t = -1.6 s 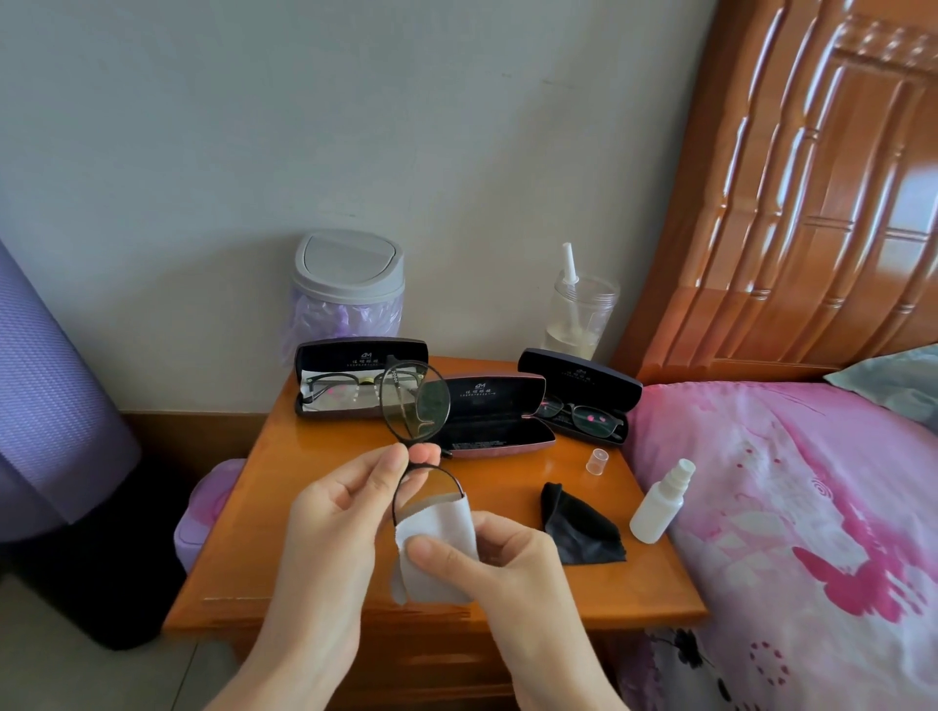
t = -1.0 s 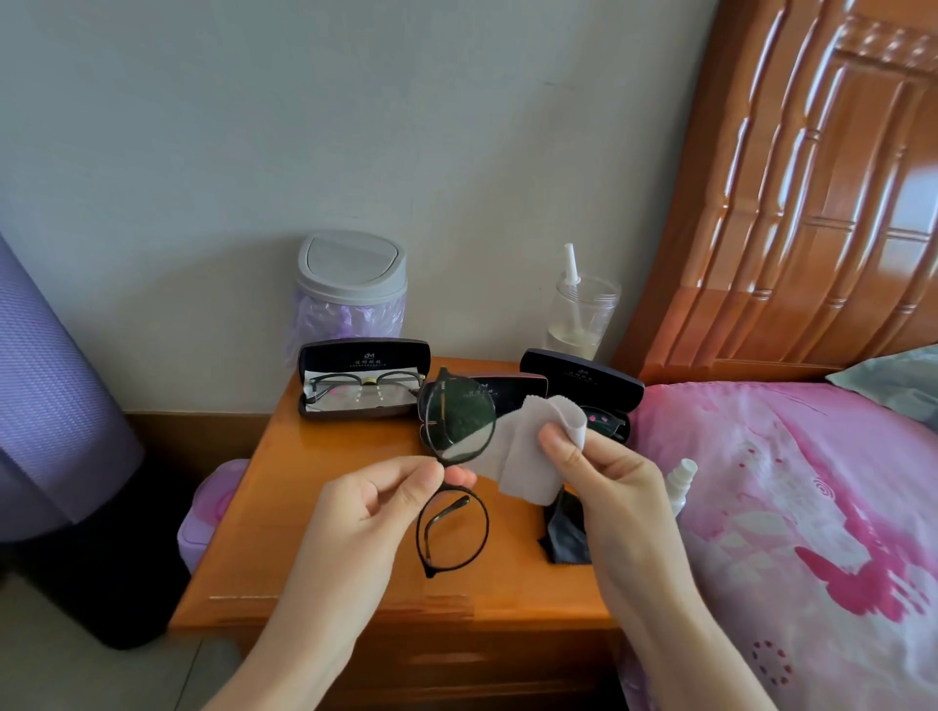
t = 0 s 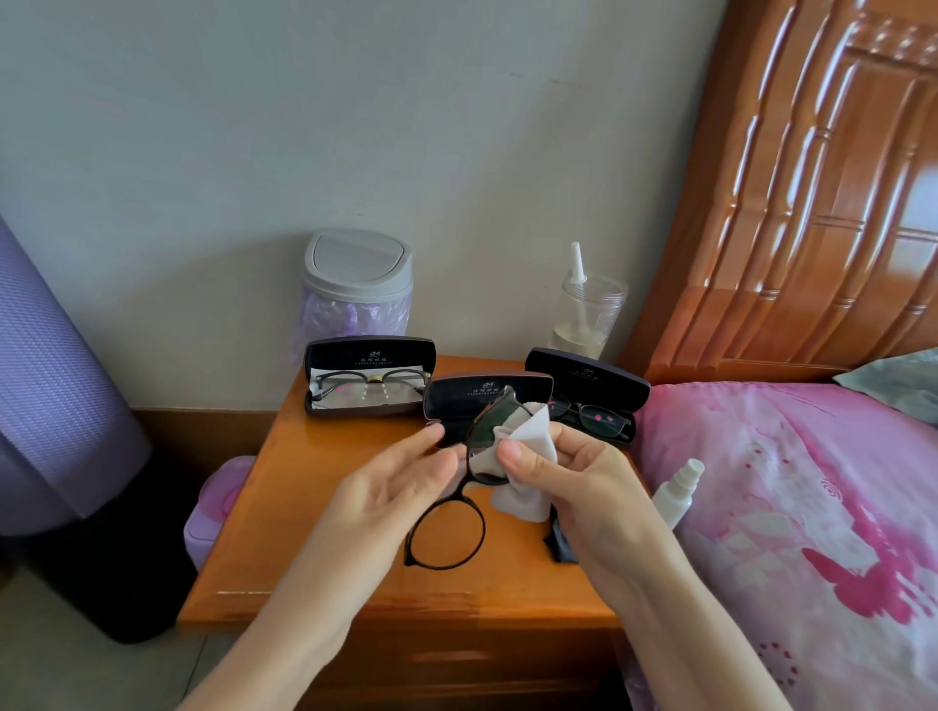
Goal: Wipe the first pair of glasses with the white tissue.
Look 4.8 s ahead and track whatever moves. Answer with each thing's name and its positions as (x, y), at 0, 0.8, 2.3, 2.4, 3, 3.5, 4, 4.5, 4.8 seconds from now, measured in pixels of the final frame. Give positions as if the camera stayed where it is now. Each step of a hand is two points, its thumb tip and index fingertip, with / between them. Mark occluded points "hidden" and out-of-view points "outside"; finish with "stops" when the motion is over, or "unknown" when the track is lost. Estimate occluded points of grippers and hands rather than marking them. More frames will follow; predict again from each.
white cleaning cloth: (522, 457) (494, 465) (498, 445) (490, 456) (490, 443) (504, 441) (486, 458) (503, 474) (492, 471)
left hand: (464, 454)/(459, 416) (483, 487)/(499, 470) (474, 493)/(488, 470) (466, 491)/(480, 469) (466, 488)/(484, 470) (483, 498)/(495, 476) (467, 491)/(481, 470) (478, 497)/(495, 467) (465, 488)/(474, 461)
right hand: (503, 448)/(489, 446) (468, 441)/(460, 429) (475, 416)/(455, 432) (453, 437)/(450, 428) (477, 414)/(455, 421) (497, 406)/(472, 435) (468, 440)/(449, 433) (476, 473)/(472, 450) (468, 466)/(456, 451)

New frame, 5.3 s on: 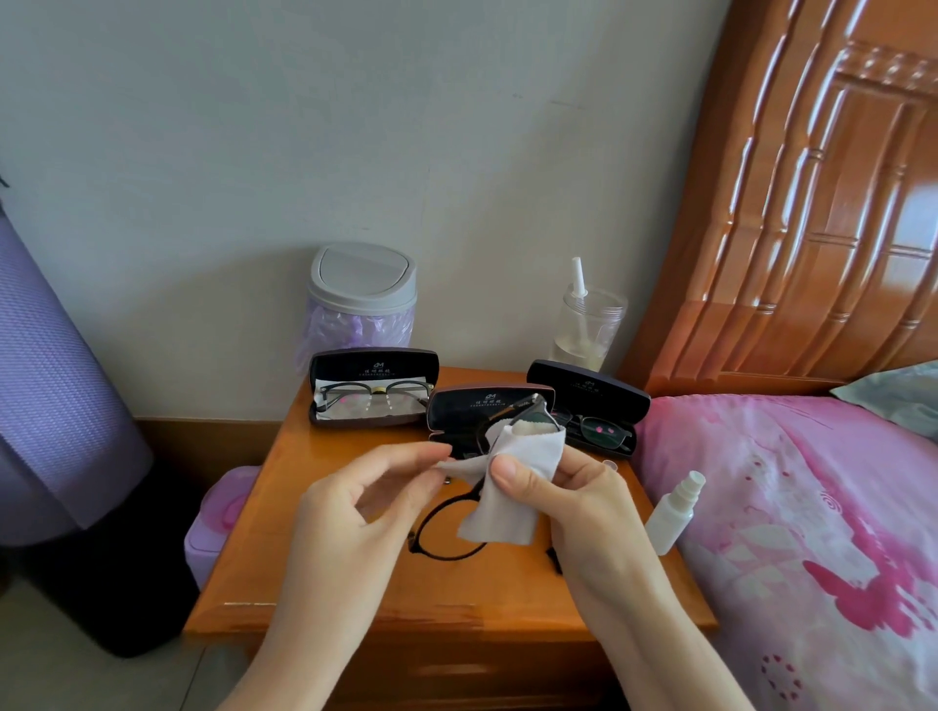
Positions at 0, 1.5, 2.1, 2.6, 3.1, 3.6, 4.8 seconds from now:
white cleaning cloth: (511, 479) (503, 451) (514, 446) (502, 481) (526, 471) (503, 483) (503, 477)
left hand: (448, 470)/(461, 444) (477, 504)/(486, 479) (485, 507)/(492, 480) (474, 513)/(489, 484) (459, 490)/(468, 469) (466, 507)/(477, 476) (469, 509)/(482, 477)
right hand: (481, 463)/(480, 449) (512, 427)/(481, 435) (522, 416)/(493, 425) (478, 463)/(471, 450) (523, 442)/(494, 442) (475, 479)/(470, 460) (485, 455)/(472, 447)

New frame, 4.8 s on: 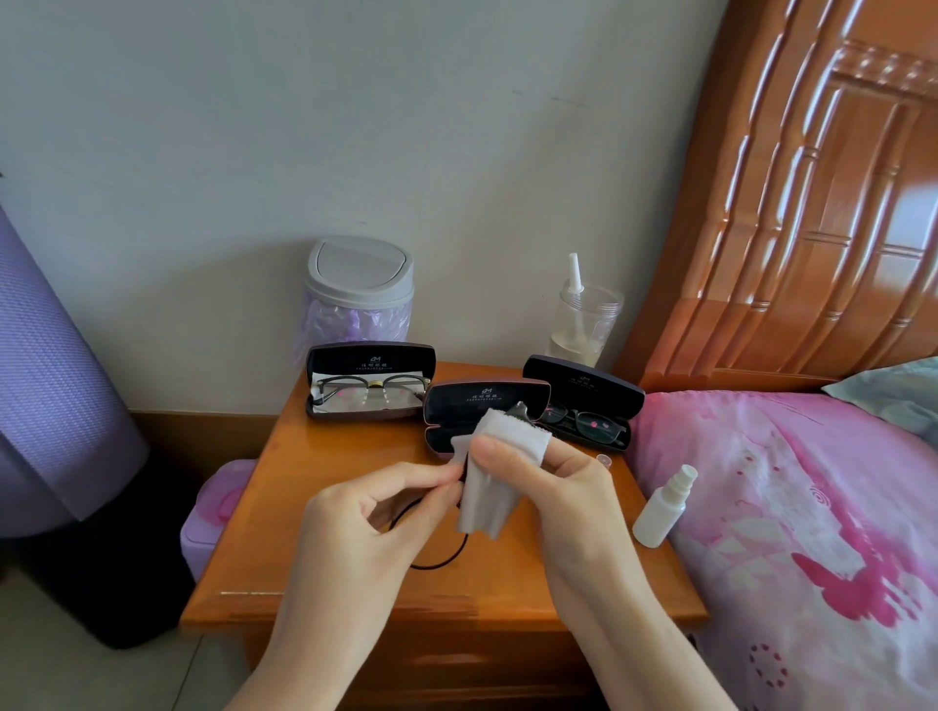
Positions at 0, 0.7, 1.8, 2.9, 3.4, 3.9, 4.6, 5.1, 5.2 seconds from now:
white cleaning cloth: (498, 468) (492, 481) (499, 485) (504, 493) (506, 449) (495, 474) (511, 494) (506, 460) (516, 462)
left hand: (464, 499)/(478, 467) (455, 498)/(470, 463) (460, 500)/(472, 469) (463, 501)/(472, 467) (463, 502)/(474, 470) (457, 502)/(469, 469) (468, 507)/(480, 477) (451, 497)/(465, 463) (448, 490)/(460, 460)
right hand: (481, 446)/(468, 439) (468, 468)/(463, 452) (470, 487)/(466, 459) (483, 488)/(474, 468) (513, 423)/(484, 429) (472, 457)/(467, 444) (475, 503)/(472, 472) (501, 428)/(485, 429) (512, 428)/(489, 432)

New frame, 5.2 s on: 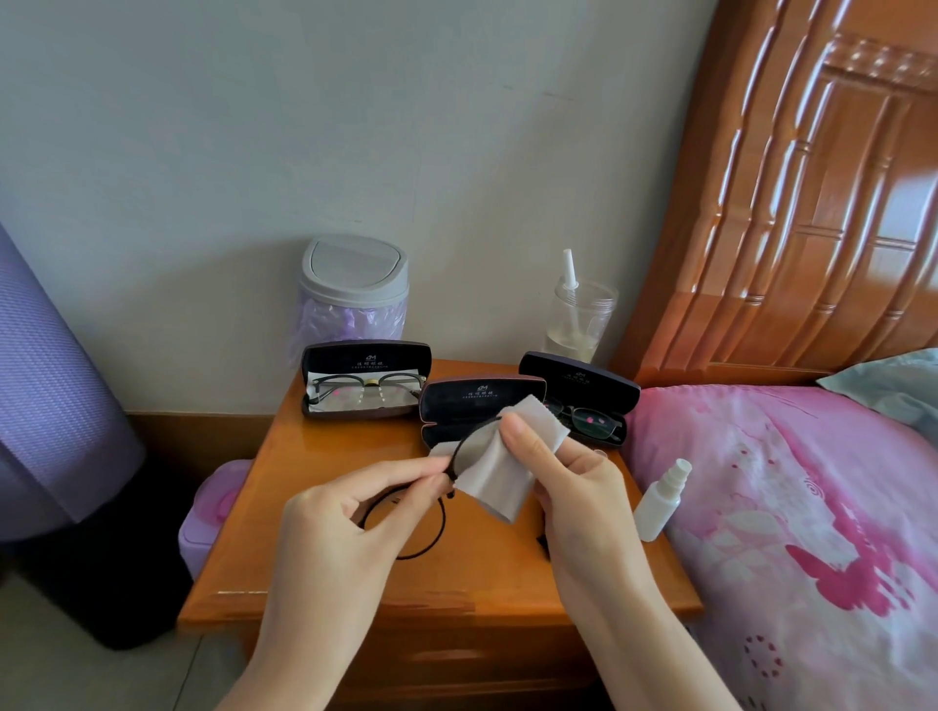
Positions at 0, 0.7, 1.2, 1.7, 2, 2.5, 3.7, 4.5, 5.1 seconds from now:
round black-framed glasses: (447, 476) (447, 479) (440, 474) (447, 482) (445, 477) (450, 481) (437, 474) (439, 473) (465, 450)
white cleaning cloth: (509, 457) (482, 483) (495, 490) (480, 476) (490, 443) (493, 450) (488, 542) stops
left hand: (442, 487)/(454, 457) (443, 492)/(455, 460) (434, 480)/(443, 453) (449, 496)/(463, 463) (444, 487)/(454, 453) (449, 493)/(463, 460) (428, 479)/(443, 456) (434, 464)/(450, 442) (366, 419)/(407, 412)
right hand: (506, 424)/(483, 428) (460, 473)/(447, 455) (476, 481)/(458, 465) (467, 459)/(452, 452) (493, 413)/(473, 424) (491, 418)/(476, 418) (550, 409)/(515, 386) (533, 436)/(510, 432) (559, 427)/(535, 422)

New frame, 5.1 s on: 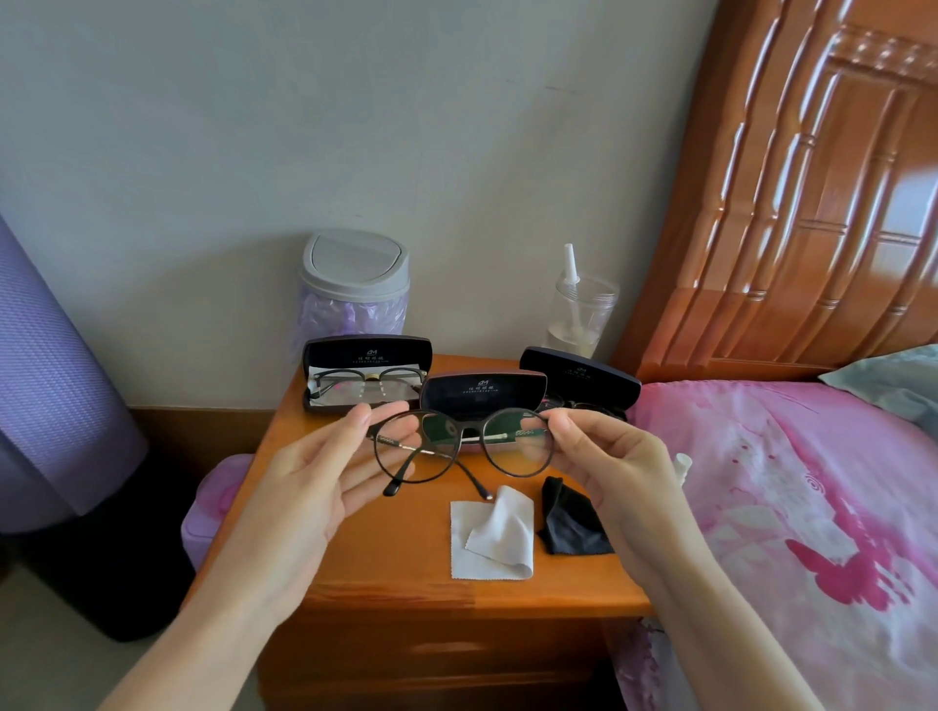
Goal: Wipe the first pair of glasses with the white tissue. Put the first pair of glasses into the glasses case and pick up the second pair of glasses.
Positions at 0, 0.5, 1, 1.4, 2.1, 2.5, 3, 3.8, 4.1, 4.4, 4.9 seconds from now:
round black-framed glasses: (465, 443) (455, 454) (487, 404) (489, 415) stops
half-rim glasses with gold bridge: (369, 383) (369, 383) (369, 383) (369, 383) (369, 383) (369, 383) (371, 380) (397, 454) (400, 466) (421, 448) (426, 443)
left hand: (366, 412)/(407, 405) (367, 421)/(403, 400) (433, 446)/(428, 407) (435, 456)/(438, 422) (415, 448)/(422, 422) (345, 387)/(352, 367) (368, 377)/(372, 366) (396, 446)/(403, 441) (395, 461)/(403, 453) (421, 479)/(401, 396) (406, 482)/(391, 412)
right hand: (559, 421)/(534, 416) (537, 438)/(517, 439) (545, 386)/(532, 387) (547, 398)/(532, 400) (528, 406)/(513, 398) (429, 486)/(423, 481) (425, 496)/(418, 490) (474, 442)/(443, 431) (470, 456)/(448, 450) (495, 441)/(473, 437) (507, 430)/(474, 443)

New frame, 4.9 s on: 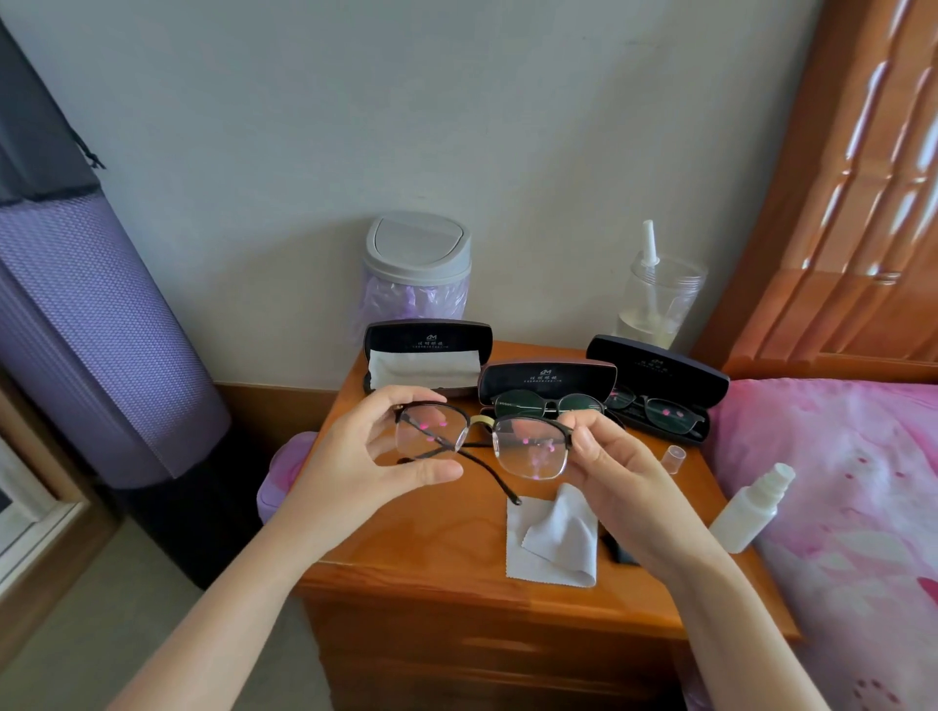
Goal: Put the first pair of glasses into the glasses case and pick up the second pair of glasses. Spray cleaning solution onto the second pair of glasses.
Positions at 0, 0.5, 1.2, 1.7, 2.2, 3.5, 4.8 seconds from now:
half-rim glasses with gold bridge: (481, 437) (482, 419) (500, 432) (501, 432) (484, 417) (491, 427) (467, 410)
small white spray bottle: (749, 512) (749, 512) (749, 512) (736, 485) (646, 442) (572, 488) (727, 499)
left hand: (460, 474)/(447, 400) (469, 469)/(445, 378) (484, 480)/(462, 388) (482, 479)/(461, 388) (468, 465)/(446, 380) (488, 467)/(456, 387) (462, 456)/(428, 379)
right hand: (572, 425)/(535, 437) (576, 404)/(538, 411) (766, 466)/(840, 434) (728, 454)/(715, 442) (628, 403)/(607, 345) (533, 484)/(532, 422) (684, 491)/(740, 444)

